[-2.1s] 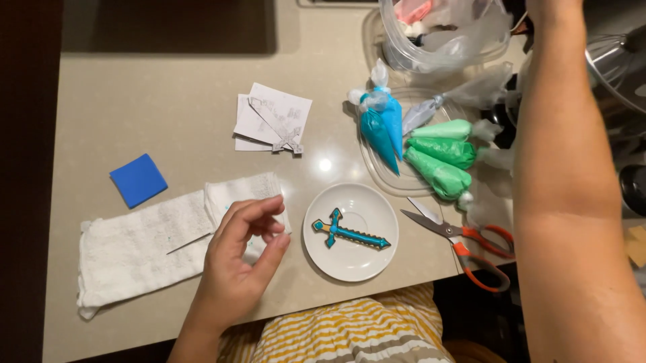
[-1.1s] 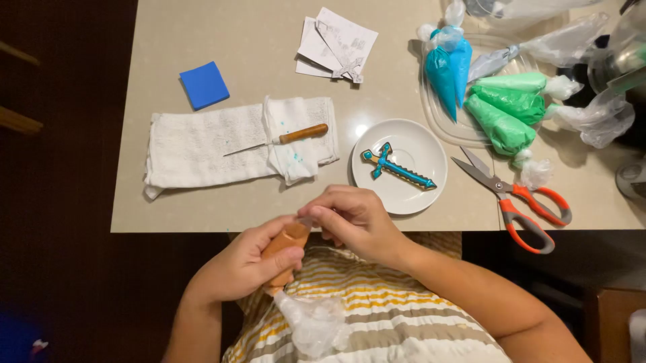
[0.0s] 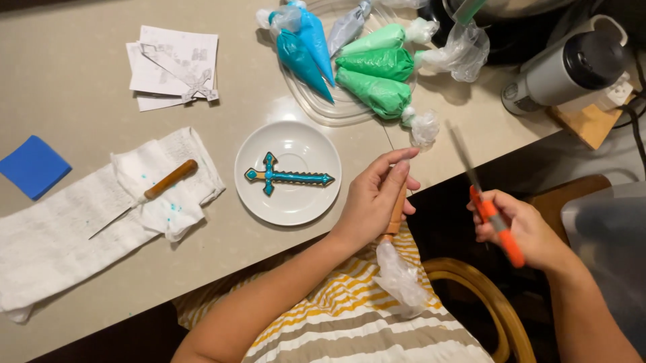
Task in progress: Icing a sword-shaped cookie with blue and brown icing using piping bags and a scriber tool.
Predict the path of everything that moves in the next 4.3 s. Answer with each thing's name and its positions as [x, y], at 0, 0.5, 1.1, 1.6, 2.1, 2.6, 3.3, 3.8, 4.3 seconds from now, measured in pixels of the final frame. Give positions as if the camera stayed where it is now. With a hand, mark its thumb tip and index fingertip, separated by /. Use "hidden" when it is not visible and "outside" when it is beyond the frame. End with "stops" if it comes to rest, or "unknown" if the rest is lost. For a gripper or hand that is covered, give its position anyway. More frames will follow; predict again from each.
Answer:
brown icing piping bag: [396, 214] [401, 210] [404, 209] [406, 211] [406, 212] [408, 215] [452, 206] [441, 212] [439, 215]
orange and grey scissors: [480, 199] [476, 204] [480, 208] [478, 208] [477, 208] [492, 151] [469, 126] stops
left hand: [404, 169]/[415, 153] [415, 166]/[424, 155] [417, 167]/[424, 155] [416, 165]/[429, 162] [417, 165]/[429, 162] [415, 158]/[433, 159] [398, 164]/[419, 184] [399, 175]/[422, 187] [425, 185]/[454, 174]
right hand: [482, 225]/[471, 206] [477, 239]/[482, 215] [477, 242]/[488, 220] [482, 239]/[499, 215] [474, 238]/[499, 218] [494, 185]/[514, 176] [441, 205]/[470, 192] [429, 223]/[434, 200] [431, 226]/[428, 212]

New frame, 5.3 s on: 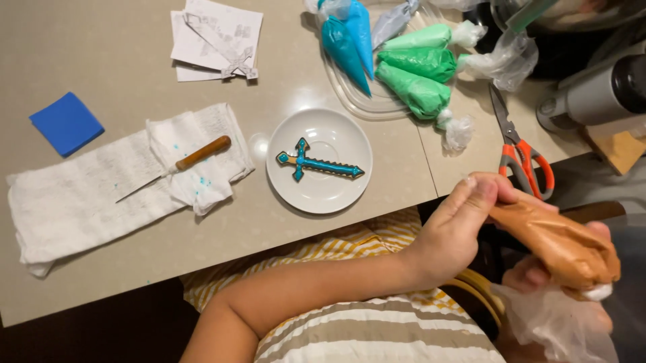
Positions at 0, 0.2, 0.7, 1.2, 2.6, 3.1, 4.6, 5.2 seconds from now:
brown icing piping bag: [557, 245] [555, 218] [544, 202] hidden [412, 91] [408, 91] [391, 109] [374, 113]
white saucer with sword-shaped cookie: [319, 161] [319, 161] [319, 161] [335, 166] [341, 170] stops
left hand: [481, 180]/[508, 197] [470, 179]/[497, 190] [394, 226]/[387, 187] [301, 198]/[275, 163] [405, 278]/[399, 275] stops
right hand: [618, 307]/[583, 239] [569, 258]/[557, 230] outside/[618, 177] unknown

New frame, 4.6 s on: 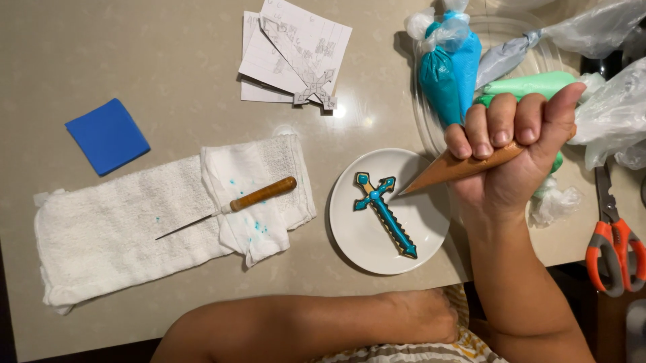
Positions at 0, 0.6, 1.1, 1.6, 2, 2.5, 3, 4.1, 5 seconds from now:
brown icing piping bag: [474, 163] [459, 174] [452, 159] [446, 158] [451, 153] [456, 172] [449, 177] [442, 179] [440, 182]
right hand: [583, 103]/[521, 151] [561, 133]/[496, 167] [536, 115]/[487, 157] [552, 119]/[487, 150] [554, 98]/[498, 143] [561, 137]/[494, 166] [547, 141]/[479, 168] [530, 141]/[472, 172] [527, 145]/[470, 175]

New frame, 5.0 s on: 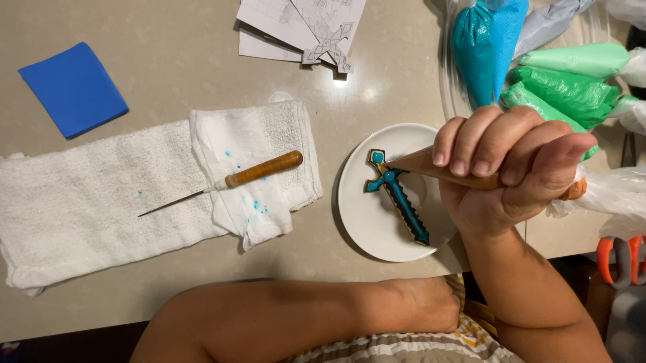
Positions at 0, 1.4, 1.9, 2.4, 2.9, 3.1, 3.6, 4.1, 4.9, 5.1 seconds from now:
brown icing piping bag: [474, 176] [475, 176] [477, 178] [476, 178] [490, 175] [484, 178] [483, 183] [475, 186] [469, 187] [469, 187]
right hand: [595, 147]/[512, 172] [594, 143]/[510, 173] [596, 146]/[513, 171] [595, 145]/[511, 176] [638, 140]/[538, 166] [616, 144]/[530, 170] [614, 153]/[526, 177] [595, 155]/[513, 186] [581, 156]/[504, 191] [580, 156]/[503, 190]

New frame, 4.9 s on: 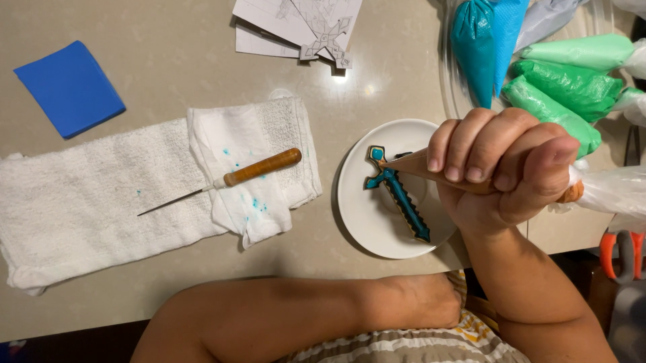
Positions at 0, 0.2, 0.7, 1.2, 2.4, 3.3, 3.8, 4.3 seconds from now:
brown icing piping bag: [468, 183] [469, 183] [468, 183] [471, 183] [473, 182] [473, 178] [483, 173] [471, 176]
right hand: [584, 150]/[505, 186] [582, 150]/[503, 185] [581, 149]/[504, 186] [582, 149]/[508, 189] [586, 148]/[510, 184] [589, 145]/[509, 181] [612, 141]/[525, 166] [584, 140]/[508, 174]

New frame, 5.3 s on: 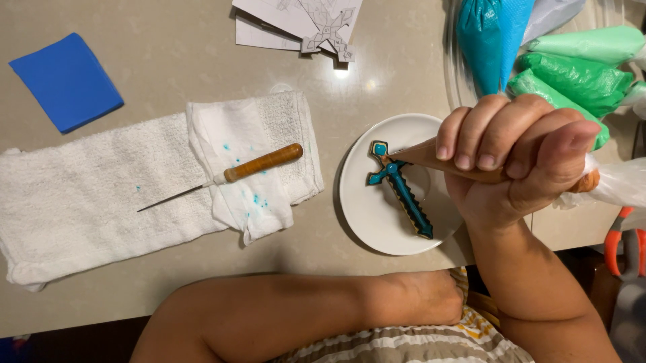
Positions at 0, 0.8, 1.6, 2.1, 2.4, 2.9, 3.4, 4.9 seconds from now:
brown icing piping bag: [480, 171] [499, 179] [481, 184] [478, 186] [477, 186] [481, 185] [485, 184] [474, 186]
right hand: [600, 136]/[516, 174] [631, 146]/[542, 168] [598, 151]/[520, 182] [593, 156]/[519, 184] [590, 160]/[517, 187] [599, 152]/[522, 185] [607, 151]/[526, 185] [587, 155]/[513, 188]

